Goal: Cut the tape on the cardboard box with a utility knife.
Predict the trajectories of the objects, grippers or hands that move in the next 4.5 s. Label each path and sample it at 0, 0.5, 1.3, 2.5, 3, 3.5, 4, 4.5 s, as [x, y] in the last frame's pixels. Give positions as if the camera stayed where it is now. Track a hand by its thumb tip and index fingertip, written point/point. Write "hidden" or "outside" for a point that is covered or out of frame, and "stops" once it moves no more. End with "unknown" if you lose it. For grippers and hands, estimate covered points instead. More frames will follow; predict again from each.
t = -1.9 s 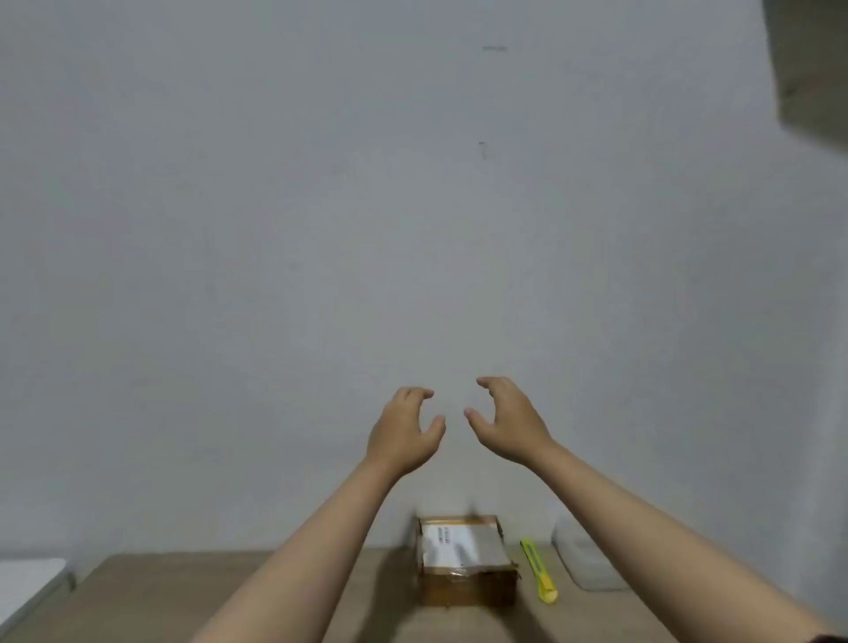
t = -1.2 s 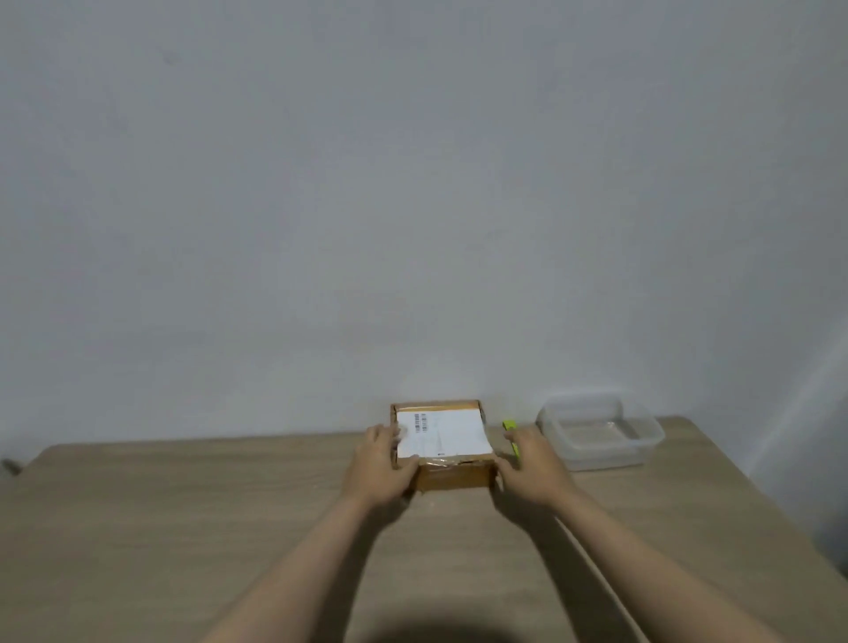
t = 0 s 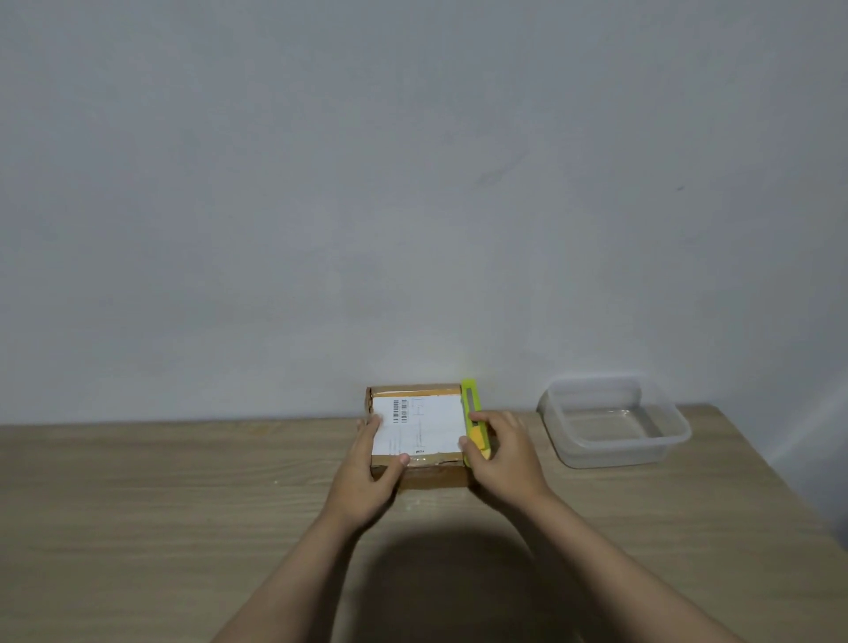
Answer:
cardboard box with white label: [423, 428] [420, 430] [428, 590] [442, 631] [439, 632] [437, 632] [440, 631] [440, 624]
yellow-green utility knife: [476, 418] [469, 420] [504, 573] [572, 634] [559, 627] [544, 619] [544, 630] outside
left hand: [405, 454]/[378, 412] [404, 455]/[376, 410] outside/[365, 567] outside/[360, 568] outside/[361, 572] outside/[352, 570] outside/[357, 573] outside/[360, 574]
right hand: [463, 439]/[470, 420] [455, 434]/[459, 401] [484, 615]/[490, 549] outside/[564, 638] outside/[554, 624] outside/[542, 630] outside/[540, 632] outside

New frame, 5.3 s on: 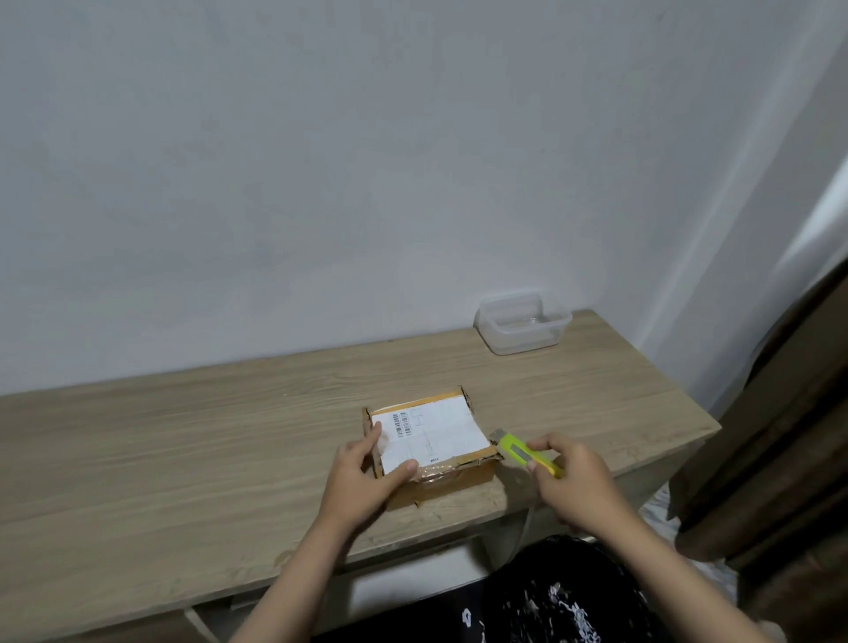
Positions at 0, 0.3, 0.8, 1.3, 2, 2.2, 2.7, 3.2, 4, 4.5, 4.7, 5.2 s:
cardboard box with white label: [429, 441] [428, 443] [441, 465] [452, 460] [453, 460] [453, 460] [461, 463] [444, 445] stops
yellow-green utility knife: [529, 456] [523, 475] [536, 479] [529, 464] [532, 486] [533, 498] [552, 487] [549, 480] [518, 441] [506, 430] [507, 436] [514, 448]
left hand: [415, 470]/[381, 427] [394, 465]/[384, 413] [437, 513]/[406, 444] [461, 507]/[420, 432] [462, 509]/[431, 440] [463, 507]/[432, 439] [455, 485]/[439, 475] [446, 489]/[397, 418] [449, 476]/[403, 413] [453, 488]/[403, 412] stops
right hand: [532, 463]/[524, 449] [526, 487]/[513, 465] [539, 491]/[531, 468] [536, 475]/[523, 453] [536, 494]/[525, 479] [544, 509]/[529, 495] [556, 495]/[544, 473] [552, 491]/[542, 468] [525, 456]/[516, 434] [518, 445]/[509, 437] [521, 451]/[511, 441] [528, 460]/[517, 450]

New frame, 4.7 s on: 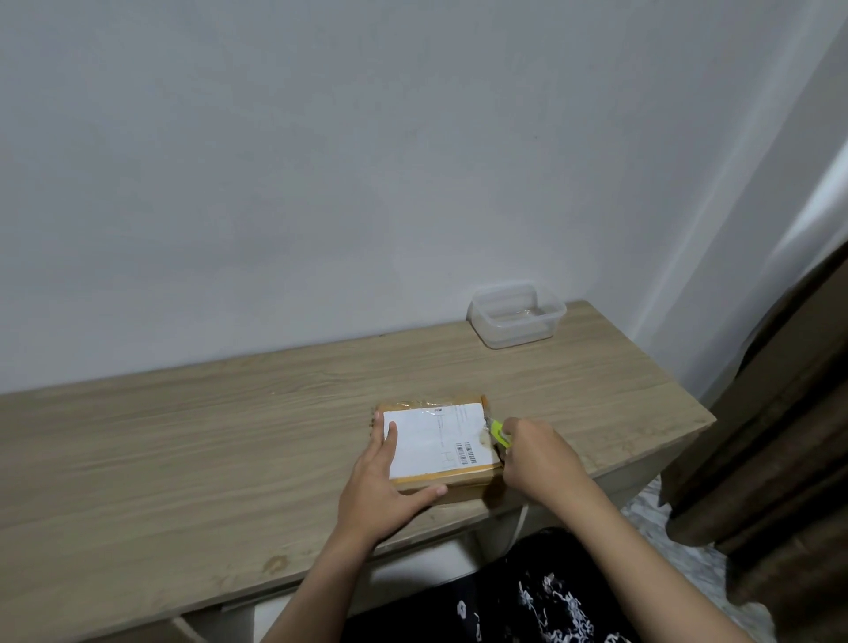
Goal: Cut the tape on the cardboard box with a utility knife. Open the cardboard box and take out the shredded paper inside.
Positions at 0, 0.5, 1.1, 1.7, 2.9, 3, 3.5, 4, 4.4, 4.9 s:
cardboard box with white label: [439, 447] [441, 447] [438, 447] [440, 447] [418, 411] [412, 406] [392, 409] [396, 403] [395, 418] [401, 439]
yellow-green utility knife: [501, 436] [508, 448] [525, 473] [530, 440] [503, 381] [493, 372] [455, 342] stops
left hand: [445, 489]/[391, 414] [445, 487]/[390, 415] [446, 488]/[390, 418] [448, 494]/[391, 416] [454, 435]/[388, 389] [434, 434]/[389, 389] [385, 442]/[371, 408] [379, 427]/[373, 392] [396, 439]/[348, 404] [388, 467]/[352, 406]
right hand: [515, 451]/[505, 441] [523, 461]/[511, 449] [536, 484]/[521, 463] [533, 447]/[524, 427] [499, 392]/[501, 368] [488, 383]/[490, 358] [449, 356]/[450, 341] [442, 369]/[435, 355] [446, 427]/[442, 410] [442, 375]/[442, 364]

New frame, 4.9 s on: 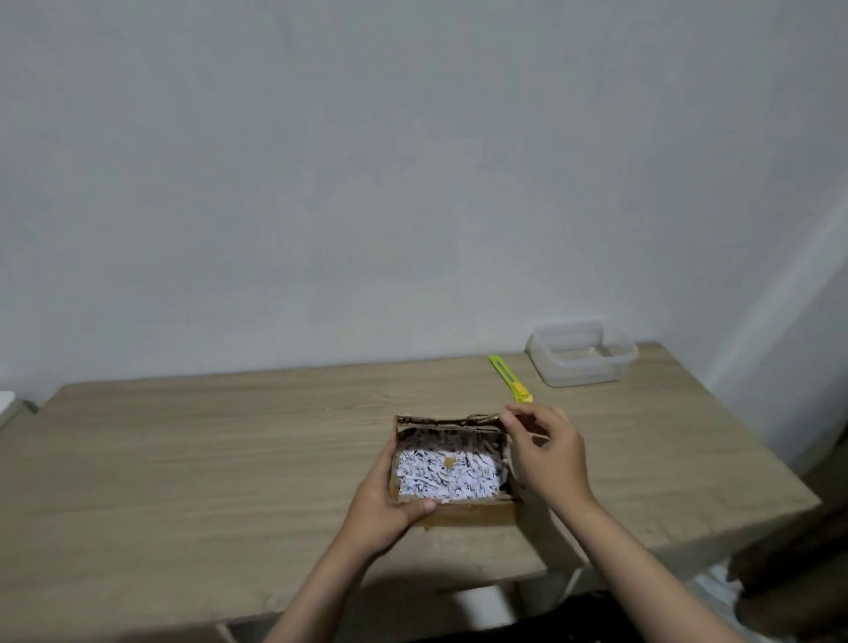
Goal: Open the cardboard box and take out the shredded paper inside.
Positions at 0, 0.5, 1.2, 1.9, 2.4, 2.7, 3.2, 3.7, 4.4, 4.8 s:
bunch of white shredded paper: [448, 475] [448, 475] [468, 459] [461, 465] [461, 469] [461, 470] [462, 466] [468, 439] [590, 422] [658, 449]
left hand: [439, 506]/[406, 435] [442, 504]/[404, 439] [466, 466]/[447, 415] [452, 500]/[443, 438] [455, 492]/[439, 450] [458, 490]/[440, 451] [448, 496]/[436, 451] [458, 458]/[451, 398] [574, 436]/[563, 378] [645, 464]/[620, 411]
right hand: [503, 417]/[505, 405] [475, 393]/[499, 348] [468, 467]/[466, 414] [475, 497]/[447, 427] [477, 498]/[453, 440] [474, 496]/[464, 449] [477, 490]/[461, 443] [480, 450]/[462, 400] [605, 429]/[582, 379] [669, 459]/[647, 414]

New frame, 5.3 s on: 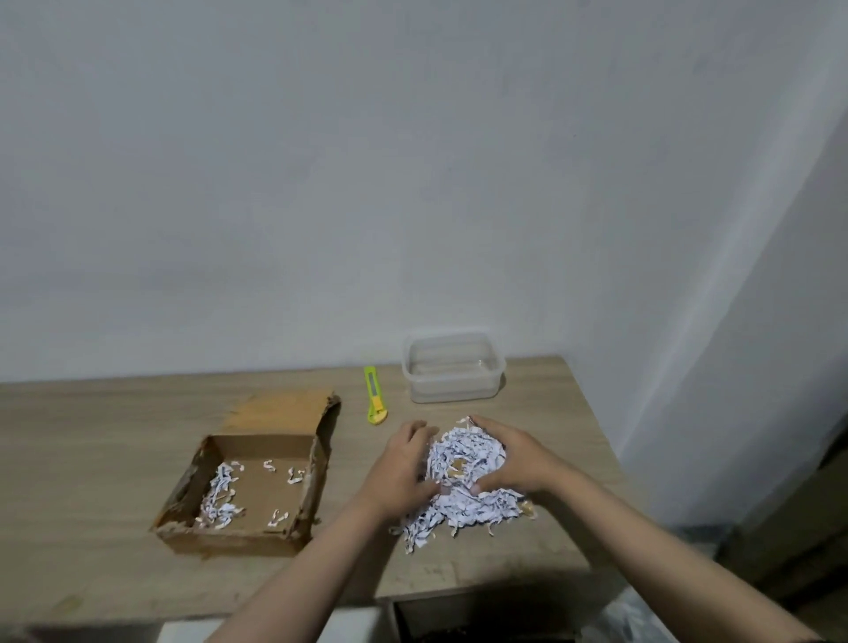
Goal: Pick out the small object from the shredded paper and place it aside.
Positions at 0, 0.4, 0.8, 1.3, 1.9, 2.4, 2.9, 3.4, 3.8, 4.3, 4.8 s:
bunch of white shredded paper: [461, 480] [473, 484] [467, 481] [472, 482] [462, 500] [469, 495] stops
large mint-green clip bundle: hidden hidden hidden hidden [435, 457] [433, 452] [440, 431] [448, 431] [451, 418] [524, 390] [531, 412]
left hand: [448, 484]/[437, 427] [464, 496]/[466, 445] [444, 500]/[448, 450] [451, 501]/[447, 443] [444, 526]/[440, 476] [440, 513]/[432, 471] [440, 512]/[432, 473] [438, 511]/[431, 472] [437, 510]/[430, 463] [431, 507]/[415, 457] [435, 503]/[419, 457]
right hand: [470, 494]/[472, 416] [484, 454]/[478, 445] [487, 488]/[479, 470] [498, 477]/[488, 458] [473, 451]/[473, 449] [434, 446]/[436, 442] [443, 417]/[430, 404] [455, 417]/[449, 389] [467, 406]/[470, 388] [520, 370]/[525, 351] [525, 389]/[533, 391]

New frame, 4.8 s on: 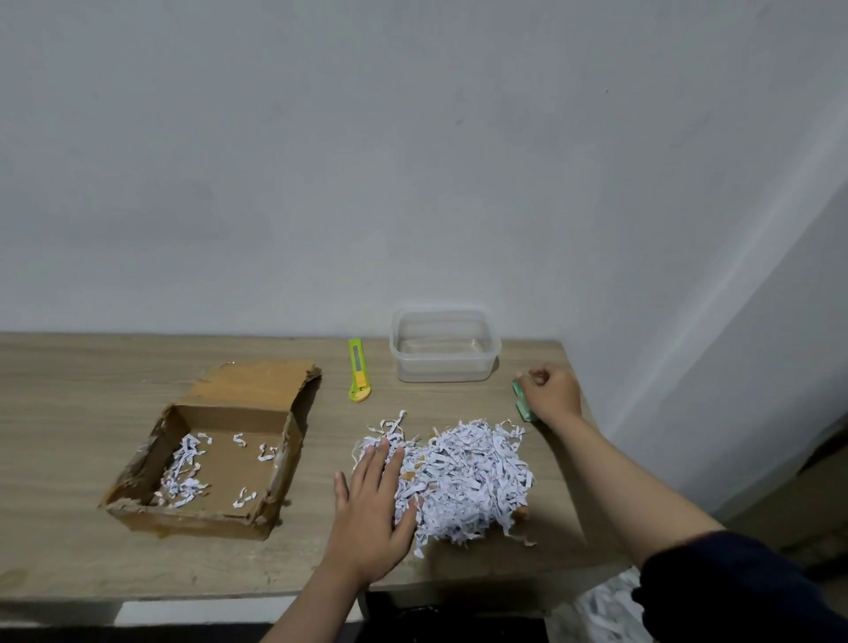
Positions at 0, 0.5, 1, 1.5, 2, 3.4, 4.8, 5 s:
bunch of white shredded paper: [454, 480] [443, 482] [449, 483] [442, 490] [437, 495] [447, 495] stops
small mint-green clip: hidden hidden hidden hidden [432, 472] [415, 437] [562, 394] [551, 398]
left hand: [415, 495]/[401, 443] [417, 508]/[397, 447] [413, 520]/[421, 475] [410, 493]/[425, 449] [398, 518]/[407, 494] [388, 498]/[388, 493] [389, 490]/[363, 439] [392, 488]/[362, 436]
right hand: [519, 376]/[528, 378] [444, 496]/[432, 473] [471, 501]/[460, 475] [440, 468]/[428, 445] [437, 474]/[440, 476] [406, 444]/[412, 429] [577, 395]/[582, 400] [574, 409]/[578, 411]

